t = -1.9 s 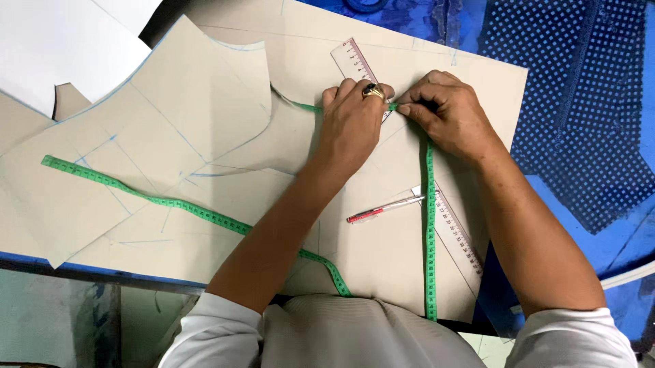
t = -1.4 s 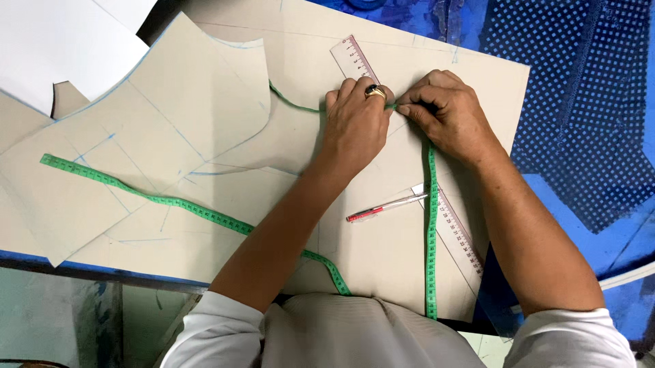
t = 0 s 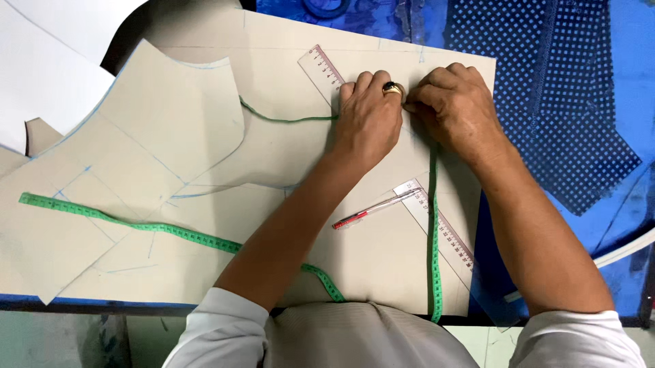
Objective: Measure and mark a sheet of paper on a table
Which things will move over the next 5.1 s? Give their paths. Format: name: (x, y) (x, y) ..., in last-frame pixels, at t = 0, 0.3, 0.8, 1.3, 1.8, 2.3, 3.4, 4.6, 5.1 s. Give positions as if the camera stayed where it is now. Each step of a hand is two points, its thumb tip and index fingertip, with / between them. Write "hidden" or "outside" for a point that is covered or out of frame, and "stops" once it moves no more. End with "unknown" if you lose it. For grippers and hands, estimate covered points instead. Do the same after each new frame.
green measuring tape: (433, 153) (432, 110) (431, 92) (424, 92) (423, 92) (432, 80) (333, 196) (347, 219) (352, 194)
wide beige pattern piece: (118, 169) (118, 169) (118, 169) (118, 169) (118, 169) (118, 169) (118, 169) (77, 157) (61, 150)
left hand: (387, 102)/(394, 109) (393, 108)/(395, 109) (378, 108)/(391, 112) (378, 111)/(391, 112) (373, 113)/(391, 111) (349, 270)/(343, 269) (213, 272)/(215, 218) (141, 207)/(155, 208) (104, 179)/(86, 161)
right hand: (406, 102)/(409, 101) (428, 112)/(435, 97) (447, 87)/(443, 77) (439, 88)/(437, 82) (440, 84)/(438, 82) (446, 82)/(446, 76) (337, 220)/(341, 217) (341, 238)/(351, 231) (342, 212)/(359, 205)

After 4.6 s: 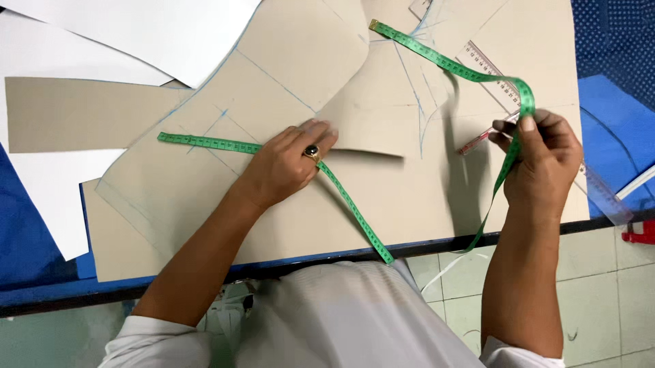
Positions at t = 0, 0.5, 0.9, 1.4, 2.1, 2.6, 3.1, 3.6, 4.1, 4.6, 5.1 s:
green measuring tape: (525, 102) (527, 79) (519, 82) (467, 94) (448, 106) (449, 116) (451, 113) (513, 111) (397, 112) (412, 101) (389, 132)
wide beige pattern piece: (241, 107) (243, 92) (223, 105) (232, 107) (321, 190) (317, 237) stops
narrow white-backed beige pattern piece: (169, 31) (169, 31) (169, 31) (169, 31) (169, 31) (177, 18) (171, 173) (311, 168) (291, 183) stops
left hand: (308, 143)/(333, 133) (289, 111)/(299, 79) (342, 188)/(357, 179) (255, 72)/(209, 43) (301, 144)/(295, 141) (202, 66)/(206, 41) (80, 89)/(106, 75) (384, 135)/(390, 132) (376, 185)/(373, 161) (383, 117)/(384, 116) (379, 119)/(376, 124)
right hand: (524, 118)/(524, 117) (524, 93)/(526, 94) (516, 101)/(518, 103) (467, 122)/(470, 119) (448, 131)/(451, 130) (448, 136)/(450, 134) (449, 132)/(449, 131) (513, 125)/(517, 124) (400, 129)/(405, 129) (390, 132)/(392, 133) (395, 144)/(395, 145)

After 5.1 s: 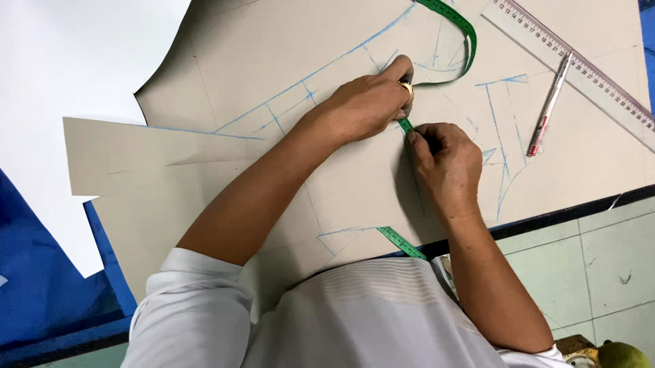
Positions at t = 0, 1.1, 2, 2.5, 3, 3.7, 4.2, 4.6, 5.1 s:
green measuring tape: (406, 125) (409, 137) (440, 85) (425, 156) (426, 154) (425, 89) (456, 165) (455, 155) (454, 157)
left hand: (392, 113)/(389, 119) (387, 118)/(396, 125) (400, 136)/(402, 135) (407, 136)/(396, 146) (406, 138)/(399, 146) (427, 151)/(417, 160) stops
right hand: (415, 137)/(415, 137) (416, 151)/(423, 145) (424, 151)/(424, 149) (434, 167)/(447, 163) (447, 160)/(445, 158) (449, 158)/(447, 157) (475, 176)/(480, 172) (476, 153)/(478, 151) (477, 152)/(478, 152)

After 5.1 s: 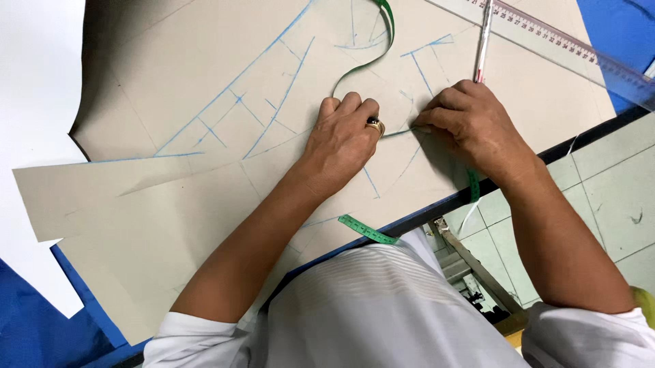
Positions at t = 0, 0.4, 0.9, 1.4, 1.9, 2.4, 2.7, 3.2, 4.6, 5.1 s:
green measuring tape: (398, 132) (351, 74) (425, 125) (428, 119) (428, 117) (426, 117) (426, 117) (426, 100) (309, 55) (519, 24)
left hand: (371, 134)/(366, 142) (402, 132)/(398, 136) (398, 131)/(394, 141) (396, 129)/(396, 134) (404, 133)/(396, 131) (399, 128)/(396, 130) (400, 128)/(397, 130) (402, 149)/(414, 104) (80, 155)/(92, 141) outside
right hand: (419, 122)/(420, 122) (419, 123)/(418, 124) (442, 126)/(444, 112) (442, 114)/(443, 103) (443, 110)/(442, 100) (441, 107)/(443, 98) (446, 107)/(443, 100) (443, 93)/(447, 81) unknown

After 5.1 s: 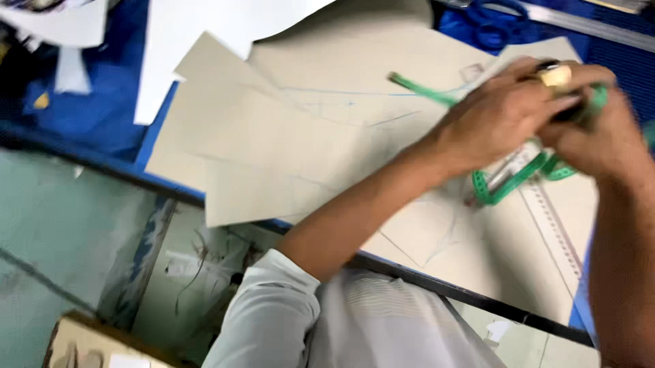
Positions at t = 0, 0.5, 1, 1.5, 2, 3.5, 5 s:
green measuring tape: (522, 169) (574, 108) (597, 138) stops
clear plastic ruler: (537, 210) (537, 210) (537, 210) (537, 210) (537, 210) (537, 210) (544, 186)
red and clear pen: (501, 176) (501, 176) (501, 176) (501, 176) (501, 176) (501, 176) (556, 186)
wide beige pattern piece: (266, 199) (266, 199) (266, 199) (264, 154) (292, 132) outside outside
long beige pattern piece: (333, 107) (333, 107) (333, 107) (333, 107) (316, 96) outside outside
narrow white-backed beige pattern piece: (302, 151) (306, 151) (299, 142) (278, 152) (301, 127) outside outside
left hand: (555, 112)/(572, 88) (304, 175)/(305, 135) (300, 146)/(305, 108) (283, 155)/(294, 140) (293, 124)/(295, 97) outside (349, 22)/(323, 30)
right hand: (536, 110)/(534, 77) (607, 126)/(611, 125) (400, 188)/(428, 166) (369, 210)/(414, 191) (406, 188)/(411, 187) (469, 182)/(479, 185) (533, 182)/(566, 174)

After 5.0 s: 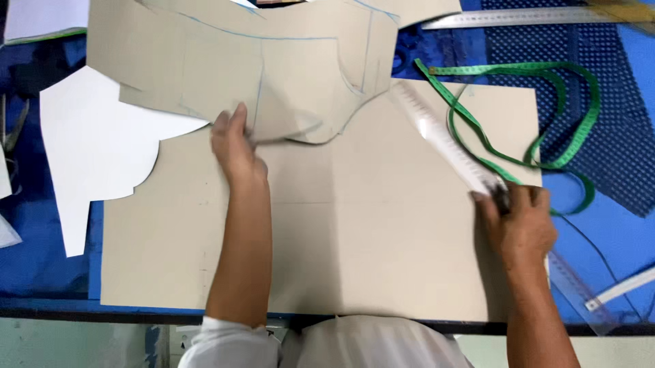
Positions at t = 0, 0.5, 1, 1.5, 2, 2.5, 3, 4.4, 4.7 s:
green measuring tape: (522, 118) (522, 118) (522, 118) (522, 118) (522, 118) (537, 134) (465, 55) (370, 52) (370, 52)
clear plastic ruler: (491, 194) (513, 176) (527, 196) (610, 148) (513, 192) (563, 251) (579, 266) (533, 232) (540, 232)
red and clear pen: (501, 194) (529, 175) (547, 194) (633, 138) (540, 207) (593, 293) (614, 315) (539, 250) (559, 253)
wide beige pattern piece: (246, 92) (252, 78) (211, 33) stops
long beige pattern piece: (241, 46) (239, 39) (197, 11) (197, 11) (197, 11) (197, 11) (197, 11) (197, 11) hidden
narrow white-backed beige pattern piece: (230, 77) (217, 60) (171, 27) (171, 27) (171, 27) (171, 27) (171, 27) (171, 27) hidden
left hand: (242, 108)/(225, 113) (270, 82)/(270, 86) unknown
right hand: (478, 198)/(506, 181) (498, 185)/(532, 179) (514, 205)/(545, 209) (600, 150)/(628, 159) (520, 224)/(537, 205) (557, 291)/(579, 270) (578, 316)/(609, 295) (529, 254)/(544, 230) (558, 263)/(570, 247)

